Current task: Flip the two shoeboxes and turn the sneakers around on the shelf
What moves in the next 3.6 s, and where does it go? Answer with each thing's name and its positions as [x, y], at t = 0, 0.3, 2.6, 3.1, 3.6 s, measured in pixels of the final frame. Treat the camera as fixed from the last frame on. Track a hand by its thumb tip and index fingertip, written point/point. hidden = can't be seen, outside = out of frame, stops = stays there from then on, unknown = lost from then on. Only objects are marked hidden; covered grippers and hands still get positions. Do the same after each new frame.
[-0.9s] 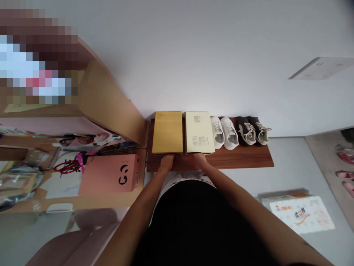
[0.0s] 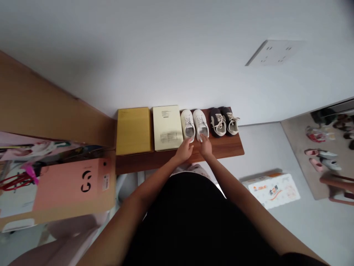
white sneaker: [201, 125] [201, 123] [207, 132] stops
left hand: [190, 147]/[191, 140] [196, 135]/[196, 135] [220, 131]/[218, 128] unknown

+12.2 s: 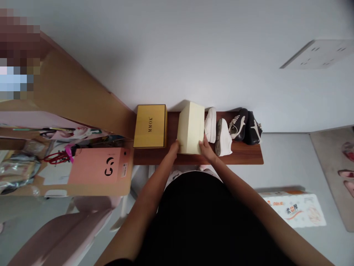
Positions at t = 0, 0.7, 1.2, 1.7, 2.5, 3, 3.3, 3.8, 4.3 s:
white sneaker: [223, 138] [223, 138] [223, 138] [223, 138] [223, 138] [223, 138] [221, 137] [222, 128] [220, 126]
left hand: [178, 138]/[181, 143] [175, 141]/[172, 140] [177, 141]/[173, 137] [175, 143]/[172, 139] [177, 141]/[170, 136] [213, 142]/[203, 132] unknown

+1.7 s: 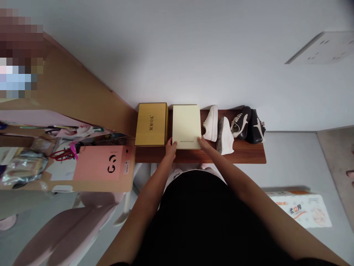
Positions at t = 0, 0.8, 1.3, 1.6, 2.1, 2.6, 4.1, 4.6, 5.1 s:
white sneaker: [225, 137] [225, 137] [226, 136] [225, 135] [226, 126] [224, 124] [222, 127] stops
black sneaker with cream laces: [241, 123] [241, 123] [241, 123] [241, 123] [241, 123] [241, 123] [245, 122] [244, 121] [251, 119]
black sneaker with cream laces: [256, 127] [256, 127] [256, 127] [256, 127] [256, 127] [256, 127] [263, 123] [260, 121] [267, 120]
left hand: [176, 142]/[173, 137] [178, 139]/[171, 134] [214, 141]/[205, 130] unknown
right hand: [197, 137]/[197, 135] [197, 139]/[200, 136] [226, 154]/[229, 148] [224, 153]/[224, 149] [222, 146]/[223, 144] [221, 140]/[218, 138] [253, 141]/[255, 140] [251, 138]/[251, 136] [258, 138]/[257, 136]

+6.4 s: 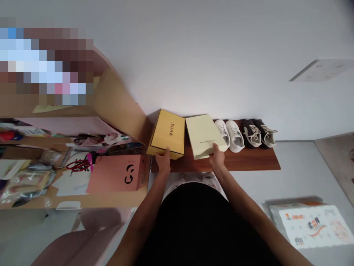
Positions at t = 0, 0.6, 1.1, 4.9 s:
right hand: [214, 144]/[216, 144] [195, 163]/[193, 164] [198, 164]/[196, 162] unknown

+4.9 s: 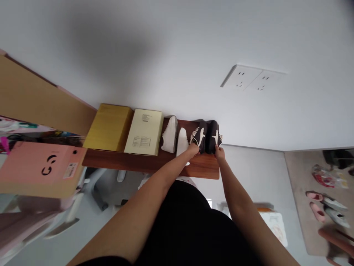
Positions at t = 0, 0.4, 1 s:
left hand: [199, 147]/[199, 146] [200, 151]/[198, 144] [132, 174]/[137, 172]

